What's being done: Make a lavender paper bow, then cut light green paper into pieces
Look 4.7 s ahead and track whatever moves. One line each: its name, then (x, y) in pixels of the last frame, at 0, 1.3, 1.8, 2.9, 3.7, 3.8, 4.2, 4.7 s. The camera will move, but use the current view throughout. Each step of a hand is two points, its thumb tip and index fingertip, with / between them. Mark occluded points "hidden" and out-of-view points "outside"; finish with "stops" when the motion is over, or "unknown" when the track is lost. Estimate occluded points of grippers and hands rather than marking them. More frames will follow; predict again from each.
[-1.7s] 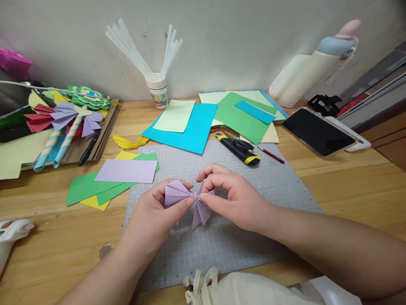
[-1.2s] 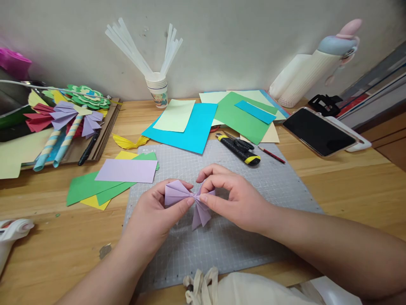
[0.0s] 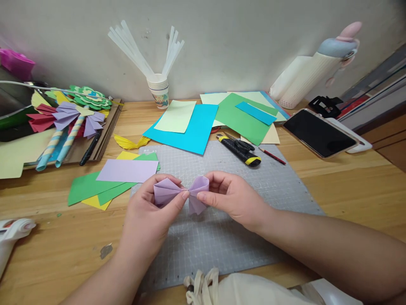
lavender pleated paper bow: (185, 193) (182, 191) (181, 190) (198, 184) (200, 189) (202, 190) (199, 199) (203, 217)
lavender paper rectangle: (128, 171) (128, 171) (128, 171) (128, 171) (128, 171) (128, 171) (128, 171) (137, 174)
left hand: (193, 189)/(179, 187) (185, 185)/(171, 186) (183, 184)/(168, 183) (189, 188)/(189, 181) (165, 198)/(181, 170) (170, 206)/(195, 173) (179, 229)/(200, 194) (145, 177)/(147, 167)
right hand: (195, 199)/(198, 188) (193, 200)/(207, 200) (197, 193)/(210, 198) (204, 180)/(203, 182) (214, 176)/(213, 165) (215, 191)/(210, 168) (215, 179)/(206, 159) (215, 170)/(206, 160)

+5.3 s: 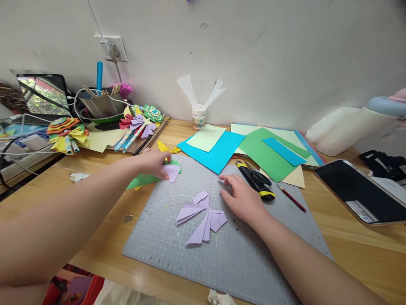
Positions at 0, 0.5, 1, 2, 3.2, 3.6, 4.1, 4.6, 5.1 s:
lavender paper rectangle: (165, 172) (137, 152) (155, 167) (151, 156) (218, 183) (222, 179) (214, 177) stops
long green paper strip: (145, 179) (129, 165) (138, 180) (149, 170) stops
left hand: (170, 176)/(168, 164) (148, 145)/(140, 151) (161, 166)/(160, 160) (154, 149)/(155, 149) (203, 202)/(214, 197) (213, 205)/(212, 206) (208, 192)/(196, 194) (209, 192)/(200, 180) (211, 194)/(204, 200)
right hand: (225, 189)/(220, 180) (224, 189)/(220, 182) (224, 190)/(220, 183) (223, 190)/(219, 184) (221, 182)/(218, 187) (224, 180)/(221, 183) (207, 195)/(205, 195) stops

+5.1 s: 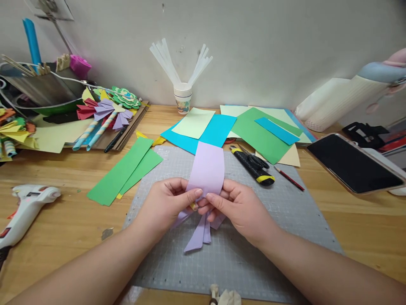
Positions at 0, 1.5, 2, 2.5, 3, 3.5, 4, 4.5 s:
lavender paper rectangle: (206, 171) (212, 179) (189, 257) (194, 244) (199, 216) (208, 256) (217, 212) (189, 245)
left hand: (207, 192)/(200, 199) (191, 184)/(189, 178) (206, 210)/(197, 215) (212, 211)/(205, 220) (196, 190)/(186, 198) (198, 223)/(196, 229) (197, 195)/(190, 201) (203, 211)/(206, 211)
right hand: (202, 194)/(201, 196) (210, 194)/(216, 209) (222, 192)/(220, 199) (217, 214)/(217, 219) (224, 194)/(222, 196) (214, 223)/(223, 234) (233, 189)/(238, 201) (216, 197)/(215, 204)

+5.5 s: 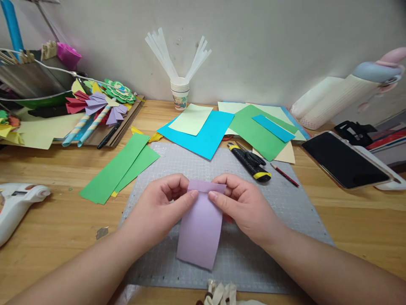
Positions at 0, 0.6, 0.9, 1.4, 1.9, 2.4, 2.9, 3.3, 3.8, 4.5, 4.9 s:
lavender paper rectangle: (201, 225) (203, 234) (208, 227) (218, 235) (224, 228) (217, 230) (207, 235) (218, 227) (217, 225) (219, 247) (214, 222)
left hand: (202, 192)/(192, 201) (207, 194)/(198, 199) (204, 201)/(196, 210) (203, 203)/(198, 213) (197, 199)/(192, 210) (202, 201)/(197, 212) (191, 194)/(185, 208) (197, 195)/(203, 192) (205, 194)/(202, 206) (210, 211)/(196, 230) (206, 195)/(194, 214)
right hand: (206, 194)/(209, 194) (217, 196)/(210, 196) (207, 200)/(209, 198) (207, 197)/(212, 206) (219, 183)/(225, 196) (214, 193)/(217, 200) (225, 182)/(230, 192) (209, 199)/(213, 209) (208, 202)/(212, 213) (205, 220)/(224, 232) (207, 199)/(218, 213)

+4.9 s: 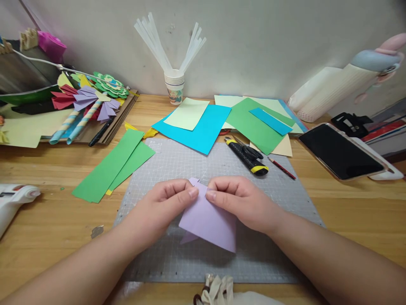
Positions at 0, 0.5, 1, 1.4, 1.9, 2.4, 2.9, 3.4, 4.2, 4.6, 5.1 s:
lavender paper rectangle: (211, 218) (193, 167) (195, 165) (195, 169) (209, 155) (197, 160) (184, 152) (117, 153) (112, 153) stops
small lavender paper strip: hidden hidden hidden hidden (151, 164) (177, 176) (203, 191) (205, 180) (202, 189) stops
left hand: (202, 191)/(189, 210) (154, 154)/(153, 178) (155, 160)/(147, 188) (160, 158)/(154, 182) (155, 153)/(153, 179) (183, 167)/(195, 173) (173, 168)/(178, 154) (123, 153)/(123, 145) (201, 196)/(190, 201) (200, 200)/(186, 201) (200, 197)/(190, 199)
right hand: (202, 194)/(214, 208) (223, 157)/(226, 169) (230, 154)/(236, 167) (227, 155)/(234, 167) (234, 149)/(240, 160) (231, 175)/(238, 172) (204, 192)/(210, 197) (207, 179)/(214, 186) (201, 188)/(208, 196) stops

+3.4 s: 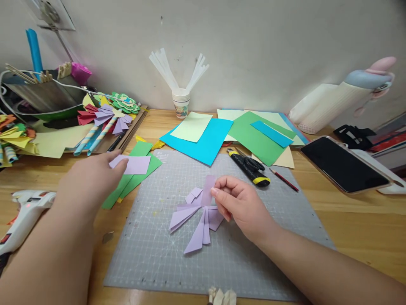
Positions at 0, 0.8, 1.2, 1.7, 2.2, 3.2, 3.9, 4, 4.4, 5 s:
small lavender paper strip: (209, 191) (206, 198) (204, 201) (204, 199) (208, 196) (211, 203) (211, 204) (210, 204) (204, 205) (203, 211)
left hand: (136, 164)/(136, 157) (205, 206)/(195, 210) (204, 209)/(191, 210) (204, 206)/(195, 208) (207, 209)/(201, 213) (206, 205)/(199, 201) (205, 203)/(199, 208) (205, 204)/(198, 208) (205, 205)/(197, 211) (202, 208)/(196, 220)
right hand: (210, 189)/(217, 196) (205, 197)/(212, 206) (204, 198)/(213, 212) (203, 199)/(213, 209) (207, 195)/(216, 207) (203, 205)/(209, 212) (203, 205)/(209, 213) (203, 206)/(209, 213) (201, 207)/(208, 213) (202, 212)/(209, 218)

